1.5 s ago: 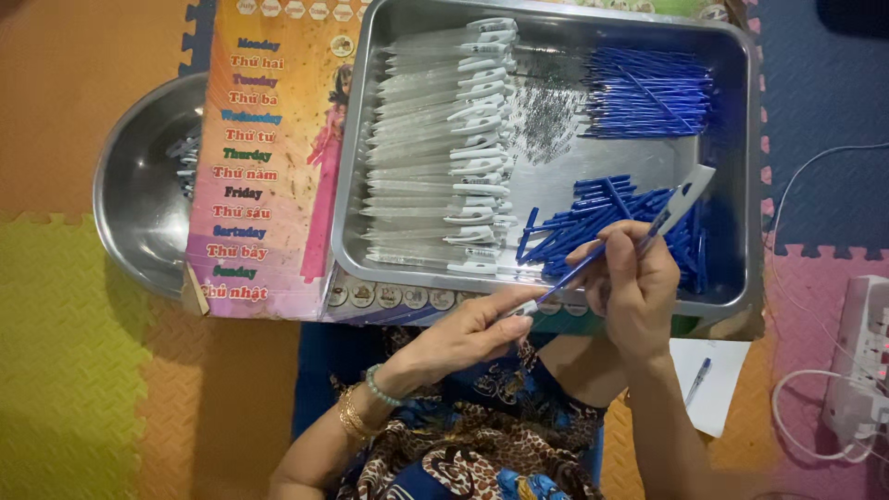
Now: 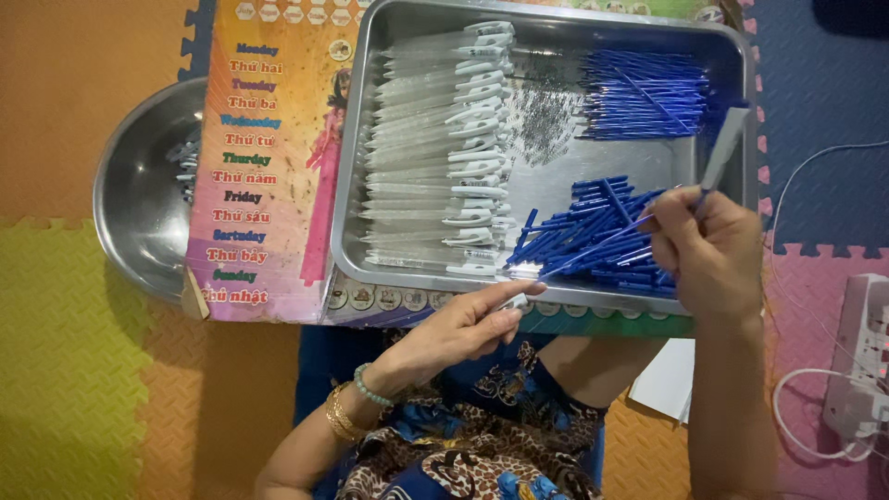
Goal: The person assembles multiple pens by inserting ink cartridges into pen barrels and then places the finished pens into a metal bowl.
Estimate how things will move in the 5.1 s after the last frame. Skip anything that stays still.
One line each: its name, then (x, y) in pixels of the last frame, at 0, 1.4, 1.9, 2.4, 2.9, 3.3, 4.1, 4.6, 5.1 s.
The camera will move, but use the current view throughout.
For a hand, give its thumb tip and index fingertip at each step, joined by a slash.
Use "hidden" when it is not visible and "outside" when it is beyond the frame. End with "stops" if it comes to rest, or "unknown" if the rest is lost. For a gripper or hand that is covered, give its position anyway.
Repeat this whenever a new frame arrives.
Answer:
blue pen with white clip: (713, 174) (691, 79) (593, 153) (620, 142) (564, 115) (640, 127) (741, 244) (749, 274) (600, 295)
clear pen barrel with white clip: (497, 312) (458, 333) (533, 145) (508, 131) (586, 270) (560, 263) stops
clear pen barrel with white clip: hidden hidden hidden hidden hidden hidden (306, 245) (312, 250) (456, 302)
thin blue ink cartridge: (597, 246) (642, 106) hidden hidden hidden hidden hidden hidden hidden
left hand: (519, 312)/(547, 286) (486, 315)/(505, 304) (545, 204)/(548, 170) (491, 148)/(511, 151) (601, 279)/(613, 279) (554, 253)/(574, 229) (317, 260)/(330, 233) (313, 253)/(328, 244) (451, 289)/(469, 264)
right hand: (660, 195)/(648, 221) (689, 95)/(686, 94) (575, 151)/(554, 172) (588, 162)/(575, 159) (547, 142)/(549, 135) (618, 140)/(607, 153) (720, 236)/(671, 252) (771, 269)/(689, 263) (522, 294)/(543, 286)

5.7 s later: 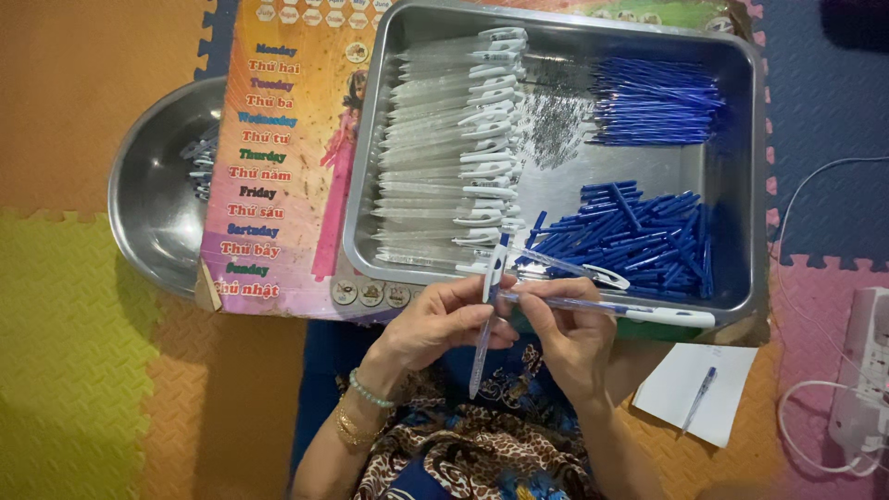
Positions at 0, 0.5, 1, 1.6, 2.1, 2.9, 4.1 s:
blue pen with white clip: (611, 308) (613, 308) (603, 353) (575, 386) (639, 316) (667, 242) (482, 234)
clear pen barrel with white clip: (488, 317) (495, 313) (495, 323) (499, 315) (497, 325) (487, 320) (385, 278)
left hand: (492, 308)/(514, 281) (500, 315)/(516, 282) (503, 315)/(516, 287) (506, 310)/(517, 279) (508, 322)/(531, 286) (488, 323)/(511, 288) (391, 297)/(401, 263)
right hand: (526, 297)/(537, 291) (525, 296)/(535, 288) (514, 312)/(533, 312) (511, 323)/(512, 324) (591, 265)/(566, 247) (611, 235)/(610, 232) (485, 259)/(490, 241)

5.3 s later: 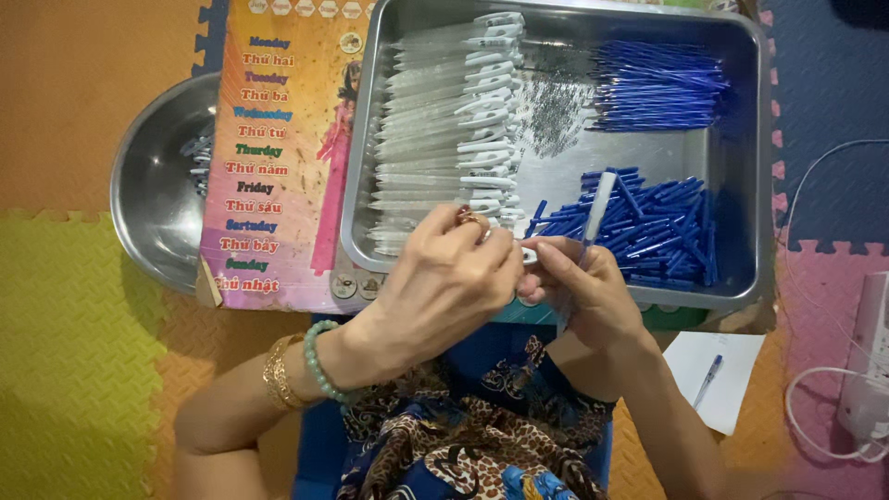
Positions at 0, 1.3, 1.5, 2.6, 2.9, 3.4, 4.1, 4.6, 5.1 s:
blue pen with white clip: (589, 243) (683, 277) (712, 272) (735, 103) (758, 131) (599, 164) (564, 107) (564, 108) (615, 147)
clear pen barrel with white clip: (486, 253) (477, 308) (478, 309) (482, 307) (473, 251) (540, 130) (444, 202) hidden hidden
thin blue ink cartridge: hidden (591, 288) (601, 284) (648, 126) hidden hidden hidden hidden hidden
left hand: (500, 254)/(500, 261) (500, 321)/(522, 291) (502, 313)/(527, 285) (505, 314)/(525, 278) (488, 251)/(508, 229) (547, 157)/(550, 166) (450, 206)/(461, 199) (470, 161)/(474, 120) (356, 124)/(377, 82)
right hand: (543, 254)/(523, 247) (624, 268)/(603, 285) (669, 256)/(634, 272) (707, 85)/(691, 96) (725, 113)/(721, 105) (578, 159)/(561, 165) (543, 124)/(552, 123) (548, 119)/(556, 120) (592, 150)/(584, 145)

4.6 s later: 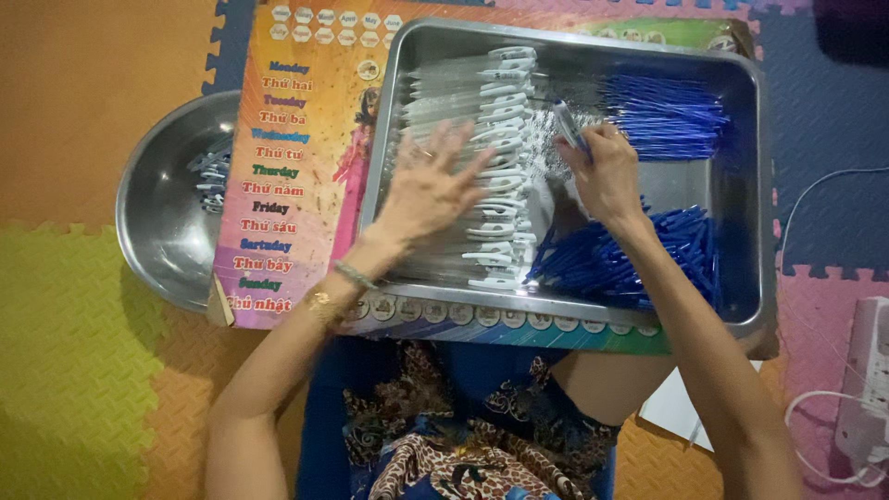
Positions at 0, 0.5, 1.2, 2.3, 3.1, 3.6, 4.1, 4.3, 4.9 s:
blue pen with white clip: (575, 135) (626, 174) (631, 274) hidden hidden (709, 253) (688, 257) (699, 267) (682, 275)
bunch of blue and white pens: hidden hidden (193, 230) (193, 230) (190, 234) (109, 168) (360, 155) (397, 161) (401, 169)
left hand: (485, 184)/(490, 145) (370, 145)/(392, 105) (200, 260)/(165, 255) (179, 249)/(116, 264) (221, 235)/(204, 216) (177, 189)/(143, 148) (387, 192)/(388, 158) (417, 191)/(412, 148) (432, 257)/(421, 251)
right hand: (560, 145)/(567, 146) (605, 177)/(596, 171) (634, 260)/(616, 248) unknown

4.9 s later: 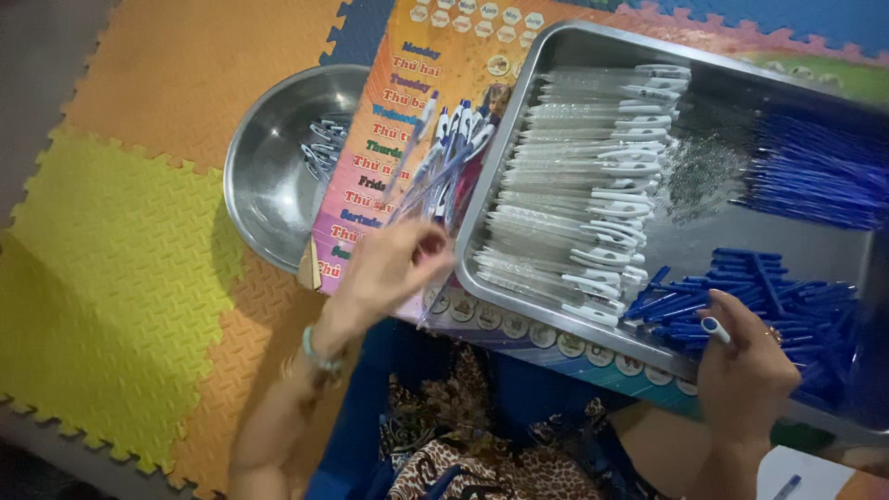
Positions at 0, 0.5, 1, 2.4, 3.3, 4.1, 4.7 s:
blue pen with white clip: (720, 335) (709, 323) (694, 326) (675, 402) (683, 423) (697, 436) (698, 415)
clear pen barrel with white clip: (433, 294) (433, 294) (413, 278) (545, 355) (555, 363) (562, 364) (566, 363)
blue pen plunger: hidden hidden hidden (570, 295) (584, 302) (608, 315) (611, 317)
left hand: (456, 258)/(446, 250) (393, 199)/(373, 160) (417, 294)/(421, 271) (548, 370)/(571, 335) (563, 378)/(581, 337) (564, 375)/(589, 340) (565, 373)/(584, 331)
right hand: (730, 330)/(719, 290) (715, 304)/(711, 285) (703, 303)/(696, 288) (589, 362)/(601, 362) (591, 365)/(607, 370) (615, 377)/(605, 381) (606, 366)/(618, 379)

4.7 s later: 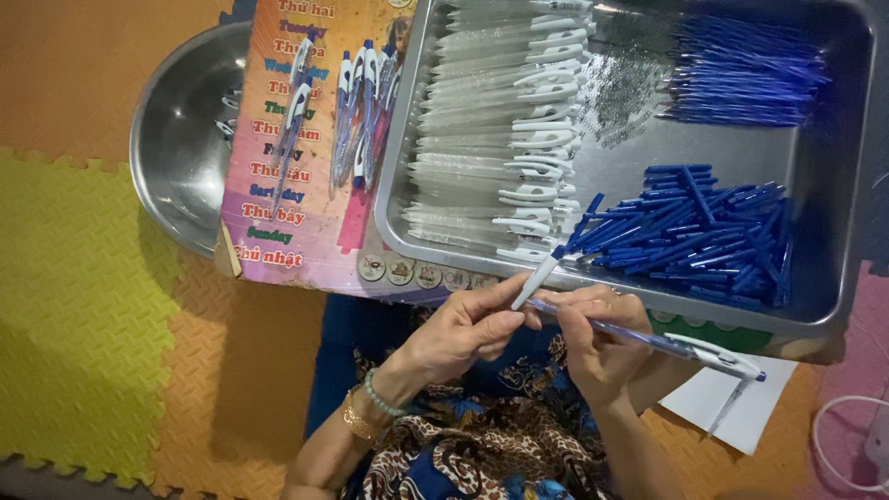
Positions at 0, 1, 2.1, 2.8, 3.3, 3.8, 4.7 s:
blue pen with white clip: (646, 337) (647, 336) (644, 266) (667, 183) (691, 225) (680, 228) outside
clear pen barrel with white clip: (514, 306) (521, 301) (535, 318) (531, 299) (562, 263) (572, 240) (539, 280)
blue pen plunger: (558, 253) (564, 252) hidden (654, 217) hidden hidden hidden
left hand: (518, 316)/(534, 272) (520, 293)/(545, 272) (532, 314)/(563, 295) (531, 297)/(557, 275) (562, 271)/(590, 256) (567, 266)/(564, 253) (553, 291)/(585, 272)
right hand: (554, 303)/(568, 314) (570, 300)/(580, 314) (590, 282)/(569, 284) (656, 214)/(658, 217) (629, 240)/(577, 248) (623, 235)/(588, 240) (794, 224)/(752, 257)

